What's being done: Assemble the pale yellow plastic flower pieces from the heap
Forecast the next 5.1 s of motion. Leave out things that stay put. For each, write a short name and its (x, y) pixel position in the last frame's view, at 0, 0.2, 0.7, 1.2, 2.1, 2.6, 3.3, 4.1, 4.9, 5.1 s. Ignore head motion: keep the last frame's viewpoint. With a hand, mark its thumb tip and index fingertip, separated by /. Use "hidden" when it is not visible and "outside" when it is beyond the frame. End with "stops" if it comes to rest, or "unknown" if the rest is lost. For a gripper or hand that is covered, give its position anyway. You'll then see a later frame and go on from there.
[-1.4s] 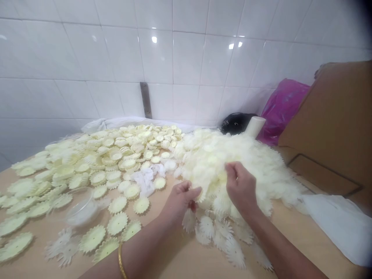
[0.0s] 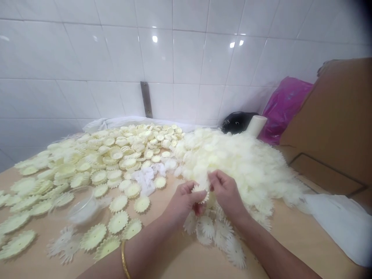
small stack of pale yellow flower pieces: (201, 193) (202, 194) (198, 192) (192, 191) (201, 197) (195, 188) (195, 190) (202, 193) (195, 190) (191, 190)
left hand: (207, 193)/(202, 195) (208, 196)/(201, 199) (203, 187)/(202, 193) (197, 180)/(194, 189) (210, 197)/(200, 200) (201, 184)/(200, 188) (201, 183)/(196, 192) (209, 193)/(201, 198) (202, 185)/(193, 194) (202, 186)/(191, 195)
right hand: (209, 173)/(214, 187) (217, 168)/(218, 183) (213, 170)/(217, 183) (205, 180)/(208, 182) (220, 167)/(223, 178) (206, 181)/(213, 188) (201, 186)/(203, 184) (214, 172)/(220, 187) (203, 183)/(204, 182) (196, 195)/(201, 191)

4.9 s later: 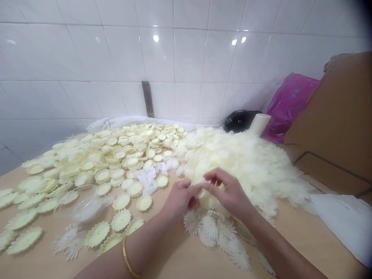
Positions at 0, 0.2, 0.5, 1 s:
right hand: (205, 182)/(206, 181) (198, 194)/(203, 190) (201, 188)/(207, 191) (219, 170)/(220, 179)

